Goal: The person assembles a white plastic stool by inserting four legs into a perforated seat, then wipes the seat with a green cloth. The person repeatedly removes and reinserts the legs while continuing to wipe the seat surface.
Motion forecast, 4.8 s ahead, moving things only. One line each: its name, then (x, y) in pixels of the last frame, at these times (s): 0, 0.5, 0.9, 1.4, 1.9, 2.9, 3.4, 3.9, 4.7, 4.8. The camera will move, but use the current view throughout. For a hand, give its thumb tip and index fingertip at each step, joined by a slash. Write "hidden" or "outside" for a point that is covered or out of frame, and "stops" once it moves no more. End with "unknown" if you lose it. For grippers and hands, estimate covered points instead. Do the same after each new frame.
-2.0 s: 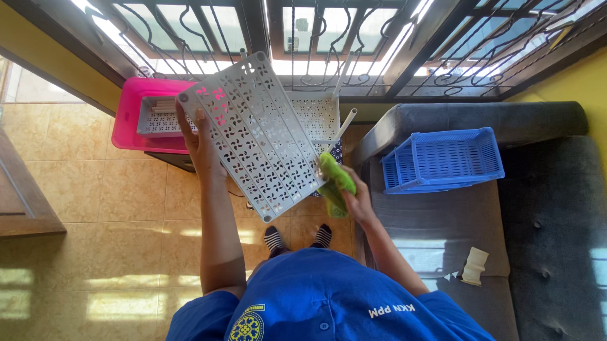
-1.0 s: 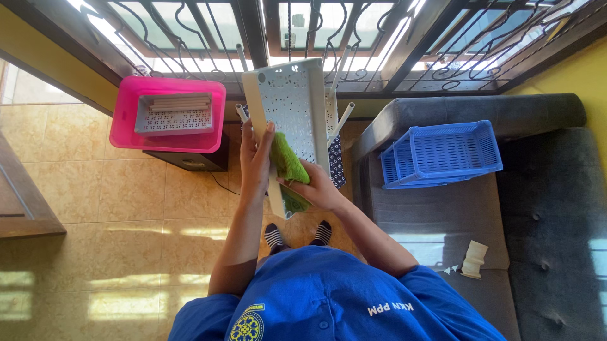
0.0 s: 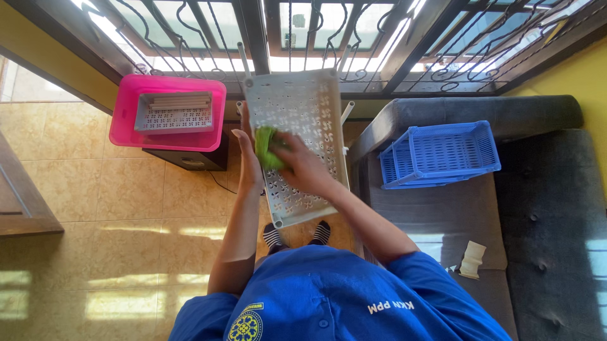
white perforated plastic tray: (299, 147) (287, 141) (299, 149) (291, 146) (304, 148) (264, 111) (273, 112) (273, 115) (298, 139) (297, 139)
green cloth: (269, 149) (293, 134) (292, 94) (309, 127) (315, 91) (315, 155) (285, 134) (283, 178) (287, 89) (295, 89)
left hand: (236, 130)/(242, 101) (248, 122)/(230, 98) (258, 128)/(248, 103) (250, 127)/(237, 104) (263, 121)/(251, 99) (216, 117)/(198, 95) (223, 116)/(207, 96) (223, 116)/(210, 96) (258, 130)/(241, 105) (258, 130)/(240, 105)
right hand: (284, 171)/(268, 145) (311, 154)/(288, 138) (300, 109)/(286, 93) (316, 149)/(312, 123) (320, 114)/(316, 87) (317, 169)/(317, 160) (292, 162)/(283, 133) (302, 196)/(281, 193) (291, 112)/(279, 85) (299, 111)/(296, 82)

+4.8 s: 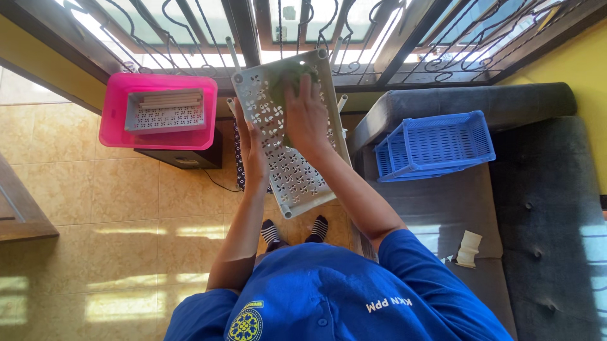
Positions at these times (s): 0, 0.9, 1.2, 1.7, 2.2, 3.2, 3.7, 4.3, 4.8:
white perforated plastic tray: (292, 133) (283, 132) (261, 121) (285, 138) (270, 122) (274, 113) (273, 108) (273, 106) (259, 104)
green cloth: (289, 83) (298, 120) (304, 162) (338, 97) (349, 102) (340, 109) (330, 109) (348, 151) (344, 155)
left hand: (253, 124)/(234, 99) (243, 121)/(224, 98) (219, 115)/(201, 98) (236, 121)/(225, 100) (211, 115)/(217, 101) (232, 117)/(229, 105) (225, 118)/(218, 108) (225, 112)/(217, 106) (213, 118)/(208, 108)
right hand: (294, 105)/(290, 75) (302, 138)/(311, 105) (310, 173)/(307, 151) (323, 87)/(324, 80) (351, 90)/(350, 81) (372, 89)/(350, 85) (340, 110)/(328, 91) (353, 148)/(342, 127) (347, 143)/(341, 124)

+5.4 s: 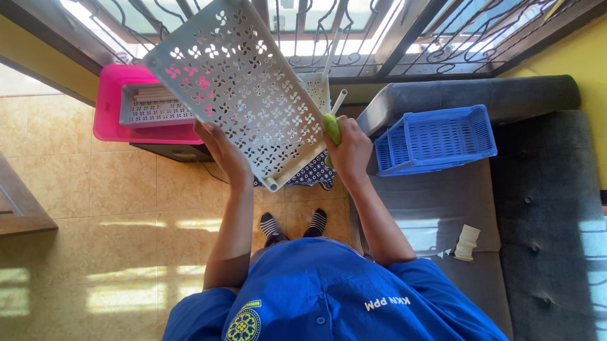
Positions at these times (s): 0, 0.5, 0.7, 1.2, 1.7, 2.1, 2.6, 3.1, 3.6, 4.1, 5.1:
white perforated plastic tray: (239, 95) (216, 89) (235, 88) (290, 148) (299, 127) (307, 133) (298, 97) (298, 112) (282, 106) (277, 101) (244, 122)
green cloth: (331, 131) (329, 132) (328, 135) (350, 110) (340, 84) (312, 82) (290, 155) (310, 54) (324, 117) (305, 124) (280, 139)
left hand: (209, 128)/(202, 112) (201, 144)/(191, 141) (230, 127)/(198, 137) (258, 130)/(231, 114) (250, 133)/(240, 138) (271, 143)/(260, 145) (256, 118)/(254, 123) (258, 134)/(257, 140) (248, 135)/(256, 138) (243, 132)/(251, 137) (207, 164)/(222, 163)
right hand: (324, 127)/(335, 123) (326, 113)/(332, 100) (323, 116)/(332, 98) (338, 109)/(335, 92) (333, 103)/(355, 73) (311, 96)/(299, 72) (298, 180)/(270, 170) (311, 78)/(307, 66) (314, 130)/(321, 114) (295, 142)/(278, 113) (285, 118)/(274, 98)

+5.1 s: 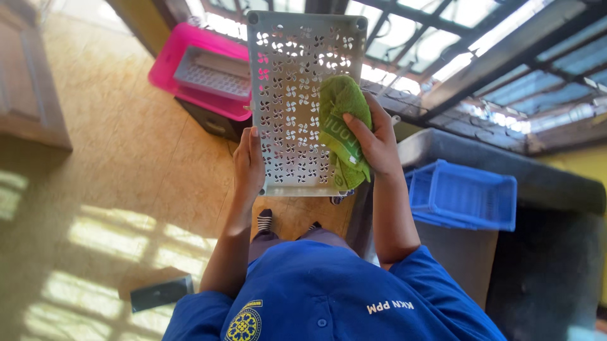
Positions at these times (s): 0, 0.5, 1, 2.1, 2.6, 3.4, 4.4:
white perforated plastic tray: (303, 104) (257, 119) (226, 137) (201, 129) (185, 128) (207, 134) (175, 129)
green cloth: (343, 131) (311, 126) (306, 127) (337, 166) (331, 158) (350, 172) (350, 172)
left hand: (252, 128)/(263, 134) (220, 161)/(232, 164) (203, 183)/(220, 186) (172, 178)/(195, 177) (160, 177)/(183, 176) (167, 175)/(188, 174) (158, 177)/(182, 175)
right hand: (346, 115)/(342, 93) (299, 112)/(288, 101) (288, 107)/(278, 93) (309, 156)/(307, 149) (321, 158)/(314, 146) (281, 139)/(279, 140) (215, 124)/(210, 96)

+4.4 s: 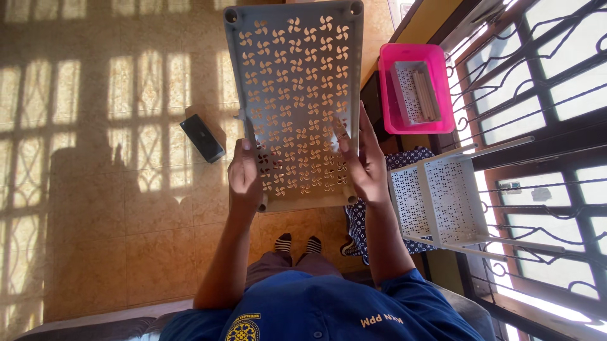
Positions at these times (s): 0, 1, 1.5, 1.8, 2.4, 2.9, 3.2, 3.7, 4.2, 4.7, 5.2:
white perforated plastic tray: (299, 106) (463, 203) (521, 276) (526, 294) (554, 249) (540, 232) (541, 233) (539, 231) (537, 230) (529, 226) (547, 238)
left hand: (242, 142)/(262, 147) (416, 156)/(403, 134) (541, 207)/(524, 179) (561, 222)/(536, 204) (563, 182)/(536, 174) (547, 172)/(525, 164) (550, 172)/(525, 163) (542, 170)/(519, 162) (542, 162)/(513, 162) (523, 153)/(539, 144) (540, 152)/(558, 146)
right hand: (343, 141)/(361, 104) (521, 237)/(523, 209) (566, 302)/(569, 268) (579, 331)/(581, 299) (590, 315)/(603, 305) (573, 287)/(580, 277) (576, 287)/(581, 276) (576, 286)/(581, 276) (576, 286)/(578, 274) (601, 247)/outside (587, 172)/(588, 166)

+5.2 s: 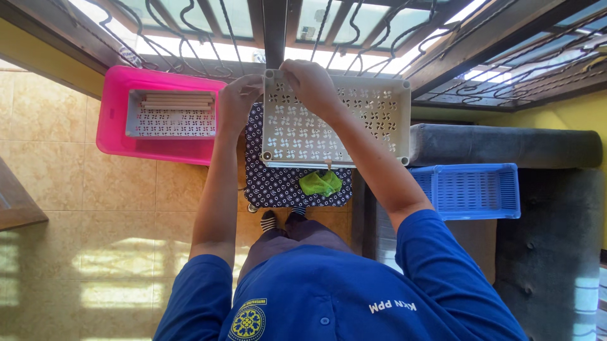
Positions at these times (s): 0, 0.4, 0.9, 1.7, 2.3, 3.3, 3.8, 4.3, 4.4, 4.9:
white perforated plastic tray: (336, 119) (333, 118) (332, 120) (330, 117) (330, 120) (344, 133) (341, 118) stops
left hand: (260, 90)/(262, 76) (259, 89)/(262, 77) (250, 100)/(254, 95) (263, 162)/(264, 152) (261, 162)/(261, 149) (390, 173)/(389, 165) (392, 166)/(397, 162) stops
right hand: (284, 73)/(282, 68) (283, 72)/(278, 66) (283, 74)/(278, 63) (278, 161)/(277, 155) (275, 165)/(275, 157) (392, 175)/(402, 165) (390, 166)/(390, 159) (390, 164)/(390, 157) stops

